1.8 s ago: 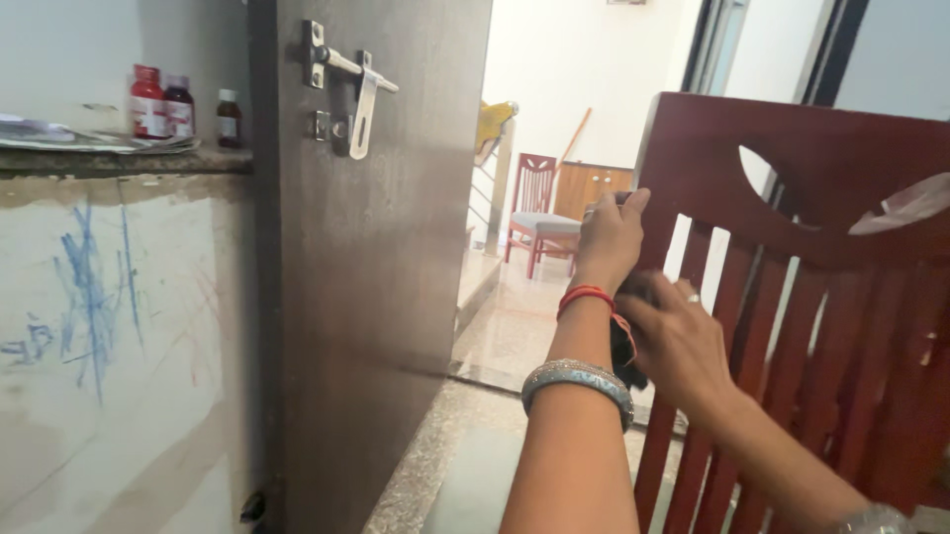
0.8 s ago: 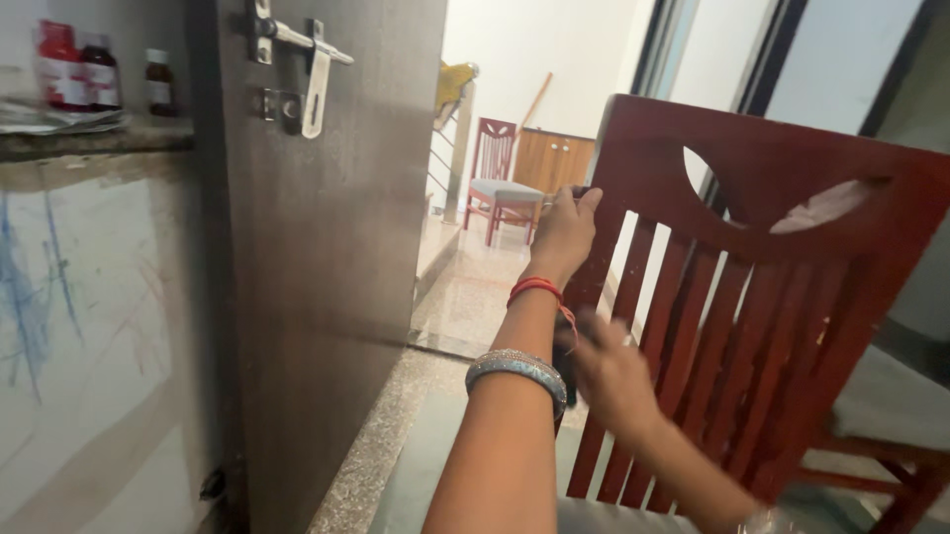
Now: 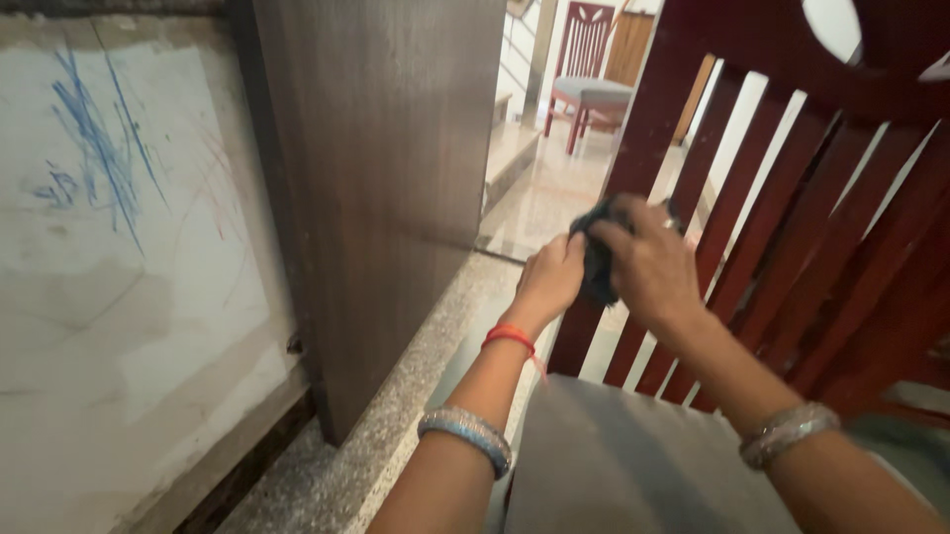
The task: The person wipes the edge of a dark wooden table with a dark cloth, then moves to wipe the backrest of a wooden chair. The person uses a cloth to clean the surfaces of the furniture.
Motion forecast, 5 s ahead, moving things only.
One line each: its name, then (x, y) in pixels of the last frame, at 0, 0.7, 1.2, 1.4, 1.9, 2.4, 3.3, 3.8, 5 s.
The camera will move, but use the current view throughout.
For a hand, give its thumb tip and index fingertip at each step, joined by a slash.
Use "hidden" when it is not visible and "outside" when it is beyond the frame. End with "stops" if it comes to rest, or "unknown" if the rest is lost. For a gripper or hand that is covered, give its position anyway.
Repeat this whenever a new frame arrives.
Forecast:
dark cloth: (600, 249) (608, 292) (597, 312) (600, 315) (604, 322) (598, 318) (732, 118) (731, 132) (724, 141)
left hand: (579, 233)/(575, 249) (590, 254)/(579, 276) (583, 263)/(571, 286) (581, 268)/(568, 288) (584, 270)/(569, 292) (593, 257)/(576, 281) (721, 121)/(710, 153) (719, 122)/(714, 146) (708, 129)/(696, 166)
right hand: (622, 255)/(601, 235) (623, 299)/(605, 282) (611, 316)/(585, 298) (611, 330)/(585, 314) (616, 327)/(590, 313) (622, 324)/(593, 299) (753, 158)/(740, 115) (738, 154)/(731, 129) (753, 135)/(754, 98)

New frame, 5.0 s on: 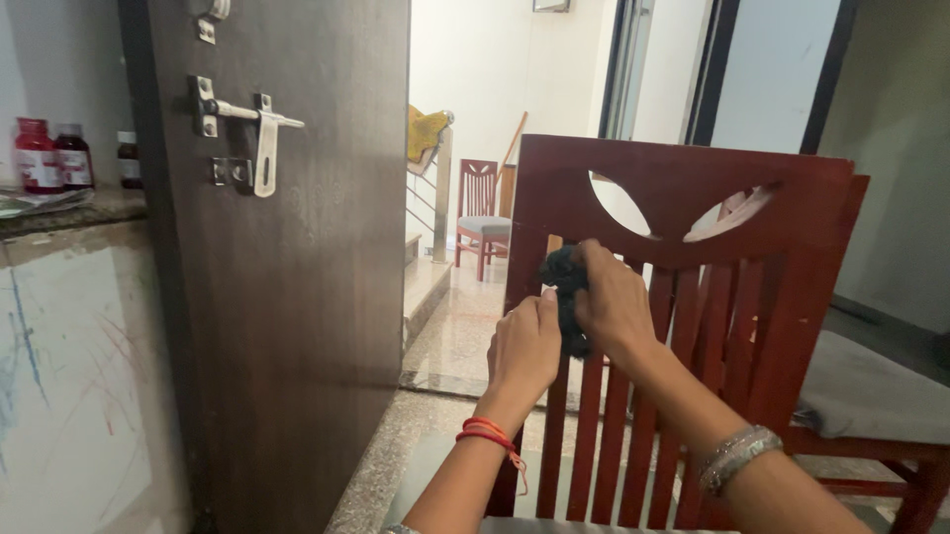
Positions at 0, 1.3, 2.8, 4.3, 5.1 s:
dark cloth: (567, 294) (558, 423) (535, 474) (590, 269) (600, 318)
left hand: (548, 291)/(551, 315) (551, 319)/(551, 349) (545, 355)/(543, 390) (575, 305)/(556, 298) (589, 303)/(578, 310)
right hand: (586, 288)/(578, 262) (572, 398)/(556, 382) (564, 463)/(542, 446) (615, 266)/(606, 249) (620, 312)/(606, 296)

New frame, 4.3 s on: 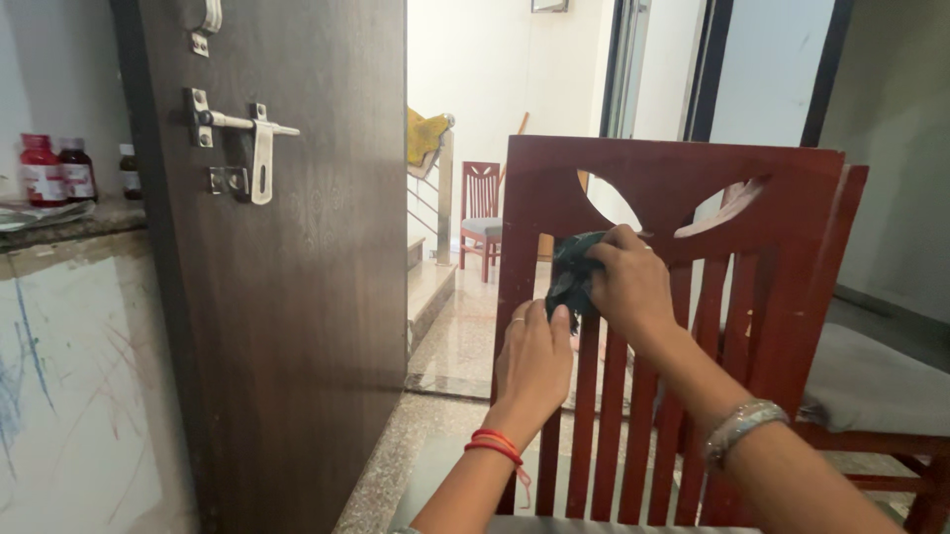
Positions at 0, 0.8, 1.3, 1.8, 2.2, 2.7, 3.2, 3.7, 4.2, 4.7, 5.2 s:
dark cloth: (574, 273) (587, 321) (589, 321) (589, 350) (588, 380) (589, 412) (580, 411) (578, 438) (579, 429) (576, 473) (574, 495)
left hand: (560, 310)/(543, 303) (574, 308)/(565, 314) (571, 314)/(565, 323) (569, 332)/(567, 352) (567, 341)/(566, 358) (571, 352)/(570, 369) (560, 360)/(559, 380) (563, 369)/(561, 386) (556, 386)/(562, 406) (556, 395)/(560, 425) (561, 397)/(565, 430)
right hand: (600, 269)/(590, 252) (607, 314)/(593, 298) (608, 313)/(595, 298) (606, 332)/(594, 317) (599, 371)/(589, 357) (600, 392)/(589, 378) (595, 398)/(579, 386) (585, 413)/(573, 398) (586, 410)/(577, 396) (591, 467)/(577, 453) (592, 483)/(581, 469)

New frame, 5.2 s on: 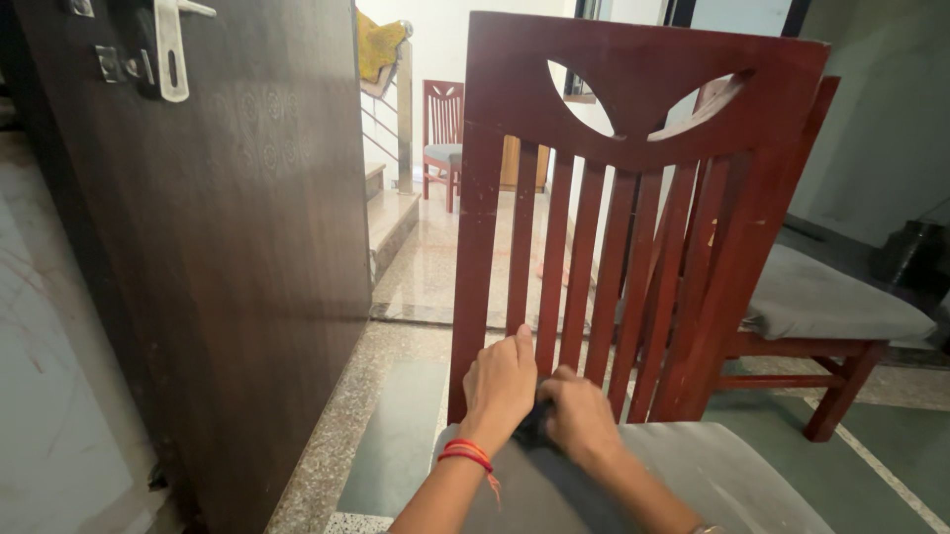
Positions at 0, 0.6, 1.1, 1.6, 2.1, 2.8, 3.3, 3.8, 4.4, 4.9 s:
dark cloth: (536, 420) (534, 395) (543, 354) (584, 224) (580, 244) (574, 231) (572, 246) (568, 267) (570, 251) (570, 260)
left hand: (523, 327)/(527, 360) (517, 315)/(519, 349) (520, 276)/(524, 309) (563, 210)/(562, 252) (556, 209)/(558, 251) (561, 224)/(560, 271) (560, 238)/(559, 279) (552, 252)/(550, 293) (553, 260)/(552, 301) (554, 271)/(553, 310)
right hand: (553, 408)/(543, 395) (547, 395)/(531, 385) (565, 343)/(556, 329) (596, 226)/(589, 208) (593, 243)/(585, 228) (594, 231)/(583, 215) (596, 245)/(583, 230) (591, 266)/(575, 253) (590, 254)/(578, 240) (590, 264)/(581, 248)

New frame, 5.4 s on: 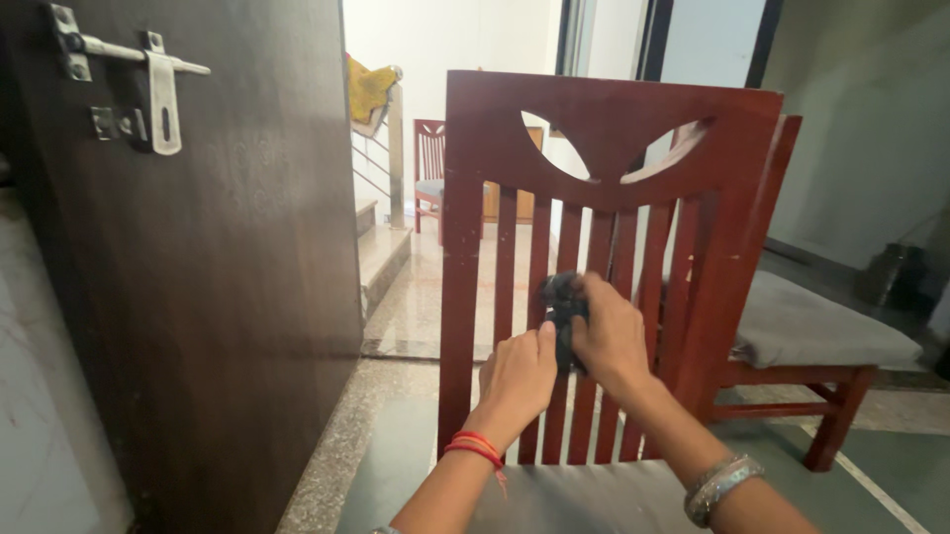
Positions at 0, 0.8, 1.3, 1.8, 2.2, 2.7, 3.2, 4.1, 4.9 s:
dark cloth: (563, 314) (556, 400) (553, 419) (548, 433) (553, 417) (549, 442) (586, 335) (580, 264) (583, 249)
red wooden slatted chair with gray seat: (591, 322) (591, 322) (591, 322) (591, 322) (591, 322) (591, 322) (591, 322) (591, 322) (566, 299)
left hand: (547, 324)/(546, 361) (539, 344)/(537, 381) (537, 353)/(537, 383) (537, 358)/(535, 390) (539, 357)/(537, 388) (541, 355)/(539, 392) (559, 317)/(563, 342) (558, 246)/(574, 264) (561, 248)/(571, 274)
right hand: (583, 321)/(572, 294) (575, 396)/(563, 372) (571, 405)/(560, 389) (566, 423)/(555, 407) (571, 408)/(562, 396) (569, 430)/(560, 420) (591, 326)/(593, 304) (589, 263)/(586, 245) (594, 261)/(593, 236)

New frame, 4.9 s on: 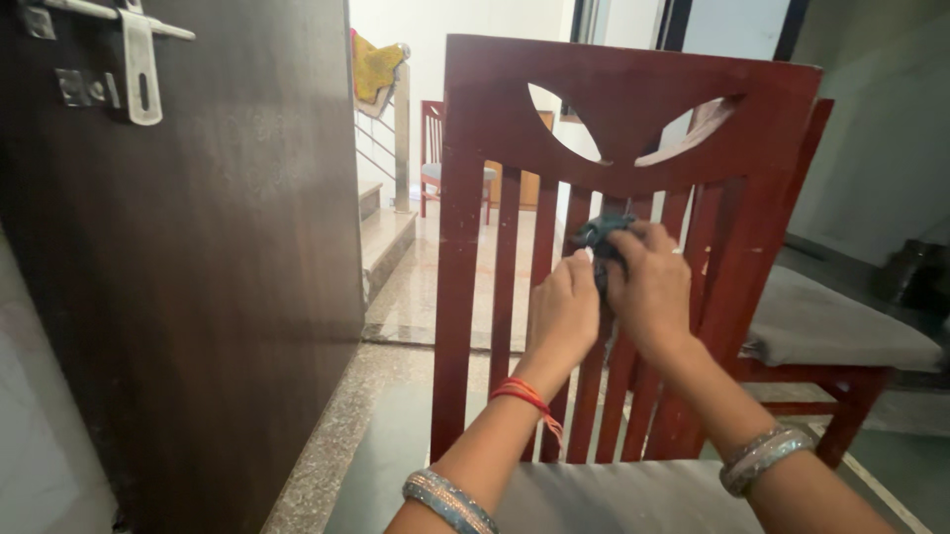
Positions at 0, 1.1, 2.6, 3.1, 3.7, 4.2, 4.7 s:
dark cloth: (603, 249) (612, 293) (531, 296) (571, 289) (618, 281) (632, 291) (593, 311)
red wooden slatted chair with gray seat: (600, 311) (625, 324) (601, 368) (631, 355) (646, 324) (669, 320) (683, 373)
left hand: (580, 248)/(589, 275) (549, 291)/(538, 290) (464, 311)/(446, 299) (504, 307)/(487, 292) (556, 289)/(548, 291) (565, 294)/(559, 295) (509, 314)/(489, 298)
right hand: (614, 262)/(613, 236) (622, 294)/(617, 267) (549, 305)/(533, 282) (585, 296)/(576, 275) (629, 288)/(620, 265) (650, 297)/(639, 272) (615, 319)/(597, 296)

